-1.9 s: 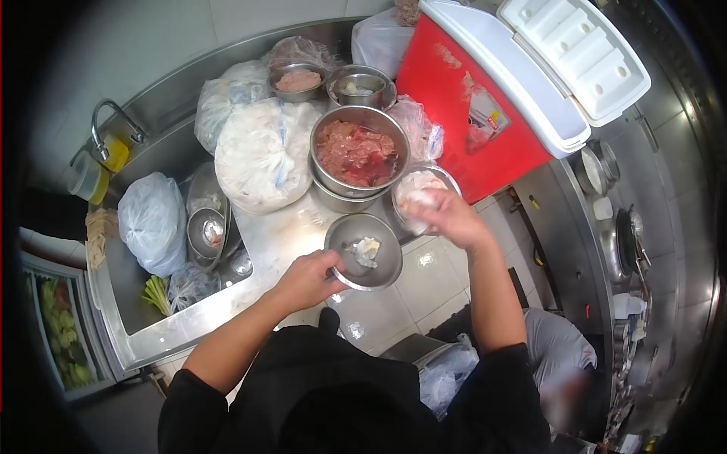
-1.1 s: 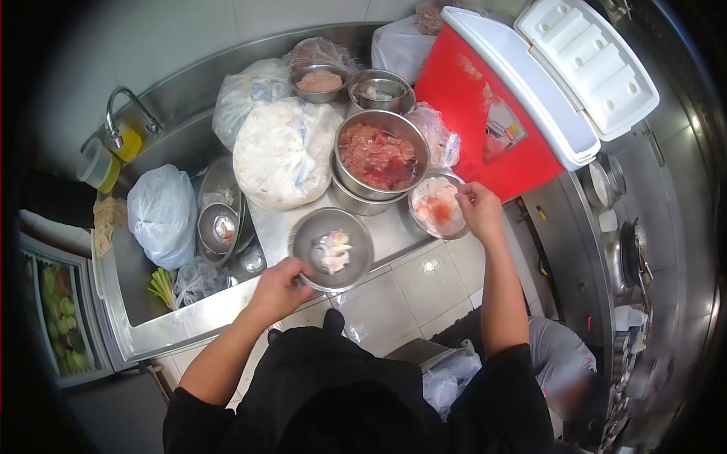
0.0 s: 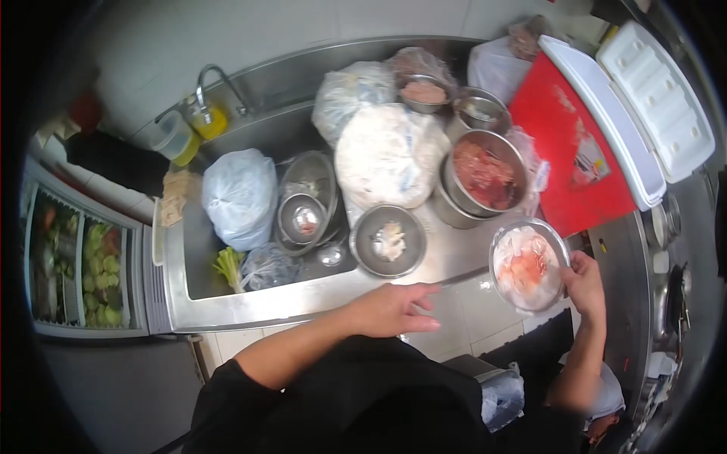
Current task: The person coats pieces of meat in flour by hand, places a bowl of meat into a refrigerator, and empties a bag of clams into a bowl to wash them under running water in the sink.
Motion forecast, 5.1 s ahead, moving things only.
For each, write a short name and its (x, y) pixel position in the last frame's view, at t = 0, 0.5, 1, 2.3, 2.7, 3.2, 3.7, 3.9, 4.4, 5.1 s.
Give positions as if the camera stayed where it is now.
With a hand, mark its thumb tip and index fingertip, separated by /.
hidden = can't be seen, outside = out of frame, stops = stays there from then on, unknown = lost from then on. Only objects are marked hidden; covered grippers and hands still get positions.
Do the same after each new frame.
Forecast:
steel bowl of pale meat slices: (529, 267) (235, 189) (206, 211) (196, 223) (194, 223) (201, 227) (184, 252) (200, 259) (230, 235) (260, 241)
large pale meat slice: hidden hidden hidden hidden hidden (179, 195) (146, 242) (139, 255) (222, 216) (370, 232)
left hand: (432, 327)/(437, 288) (212, 213)/(206, 179) (197, 234)/(195, 214) (195, 247)/(189, 226) (190, 246)/(186, 222) (197, 250)/(195, 231) (179, 281)/(180, 253) (190, 292)/(193, 261) (213, 264)/(216, 240) (246, 265)/(242, 243)
right hand: (563, 270)/(558, 263) (277, 207)/(290, 185) (204, 211)/(208, 180) (214, 233)/(208, 222) (204, 219)/(207, 216) (182, 188)/(182, 186) (152, 232)/(145, 231) (129, 241)/(131, 250) (223, 202)/(227, 201) (383, 224)/(382, 219)

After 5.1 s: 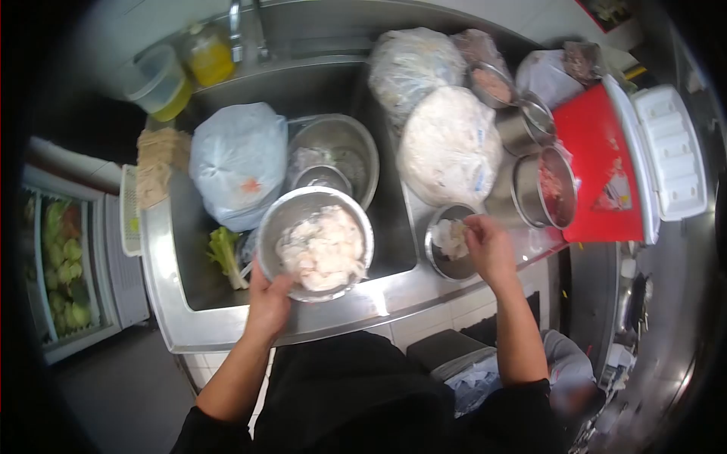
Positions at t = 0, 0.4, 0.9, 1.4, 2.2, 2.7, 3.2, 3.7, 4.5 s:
small steel mixing bowl: (454, 242) (454, 242) (454, 242) (454, 242) (454, 242) (454, 242) (454, 242) (454, 242) (458, 259)
steel bowl of pale meat slices: (315, 244) (321, 240) (310, 235) (304, 235) (395, 173) (476, 106) (474, 54) (540, 102) (546, 106)
thin pale meat slice: hidden hidden (343, 249) (442, 223) hidden hidden hidden hidden hidden
left hand: (293, 277)/(277, 242) (294, 276)/(277, 233) (285, 274)/(269, 233) (281, 274)/(269, 236) (375, 206)/(365, 168) (472, 121)/(460, 100) (480, 64)/(465, 54) (546, 101)/(532, 93) (437, 256)/(448, 229)
right hand: (469, 231)/(468, 225) (372, 255)/(377, 236) (351, 242)/(350, 238) (460, 221)/(457, 211) (461, 246)/(465, 226) (455, 253)/(466, 236) (468, 256)/(476, 238) (464, 258)/(473, 241) (466, 271)/(479, 248)

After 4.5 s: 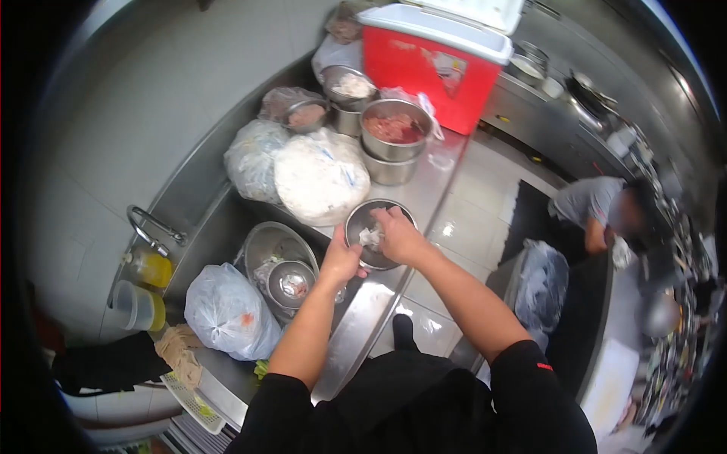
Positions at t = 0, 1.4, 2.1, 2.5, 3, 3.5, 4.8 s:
small steel mixing bowl: (379, 234) (470, 307) (330, 254) (331, 237) (330, 233) (327, 228) (591, 397)
small pale meat piece: hidden (494, 294) (344, 69) hidden hidden hidden hidden
left hand: (360, 246)/(353, 225) (453, 322)/(451, 303) (312, 270)/(306, 253) (316, 254)/(308, 238) (313, 253)/(307, 238) (312, 246)/(305, 232) (584, 405)/(591, 390)
right hand: (384, 235)/(377, 215) (506, 303)/(502, 302) (350, 69)/(354, 63) (345, 230)/(344, 227) (335, 173)/(331, 169) (325, 120)/(322, 104) (579, 409)/(579, 406)

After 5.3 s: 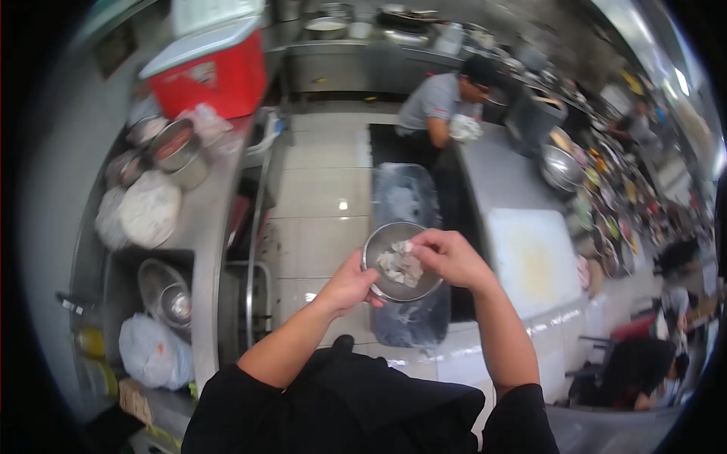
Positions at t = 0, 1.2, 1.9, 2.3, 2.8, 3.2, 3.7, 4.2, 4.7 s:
small steel mixing bowl: (403, 261) (519, 376) (587, 349) (607, 340) (644, 335) (656, 305) (668, 287) (672, 276) (676, 250)
left hand: (379, 274)/(382, 252) (442, 298)/(439, 279) (478, 206)/(474, 205) (631, 258)/(630, 255) (643, 327)/(642, 330) (655, 300)/(654, 301) (667, 283)/(667, 284) (670, 274)/(669, 275) (675, 246)/(674, 246)
right hand: (413, 251)/(410, 249) (526, 384)/(520, 384) (589, 360)/(586, 358) (609, 350)/(604, 350) (648, 341)/(653, 339) (661, 305)/(660, 304) (674, 286)/(673, 287) (676, 273)/(675, 274) (683, 248)/(682, 248)

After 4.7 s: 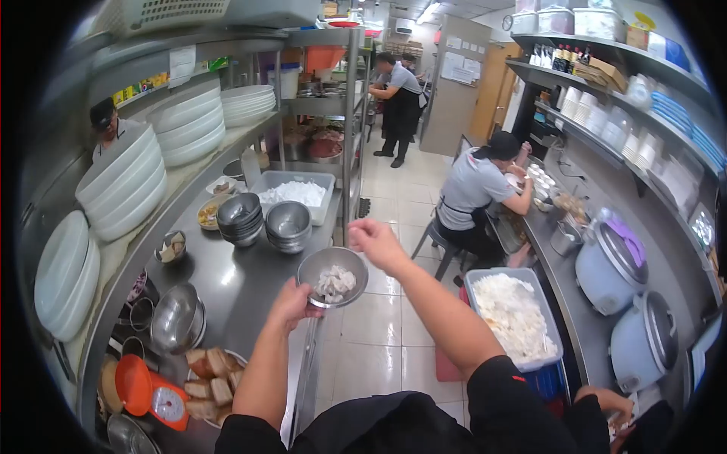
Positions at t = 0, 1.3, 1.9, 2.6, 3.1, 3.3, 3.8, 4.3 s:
small steel mixing bowl: (333, 277) (263, 177) (276, 173) (277, 168) (279, 168) (280, 168) (274, 181) (286, 162)
left hand: (312, 289)/(312, 282) (256, 180)/(247, 183) (269, 175)/(259, 176) (271, 172)/(260, 172) (278, 171)/(265, 175) (278, 171)/(267, 175) (274, 184)/(256, 188) (290, 167)/(272, 172)
right hand: (349, 232)/(348, 229) (292, 197)/(288, 195) (279, 168)/(274, 168) (282, 183)/(265, 178) (278, 178)/(265, 171) (284, 177)/(270, 177) (290, 206)/(282, 207) (294, 163)/(278, 158)

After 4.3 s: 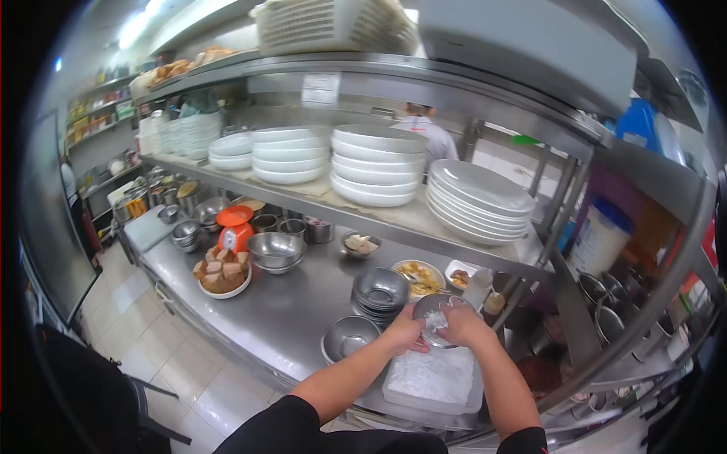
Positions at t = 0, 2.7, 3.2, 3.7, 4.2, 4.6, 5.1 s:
small steel mixing bowl: (442, 320) hidden (165, 293) (162, 292) (144, 293) (125, 302) (114, 295)

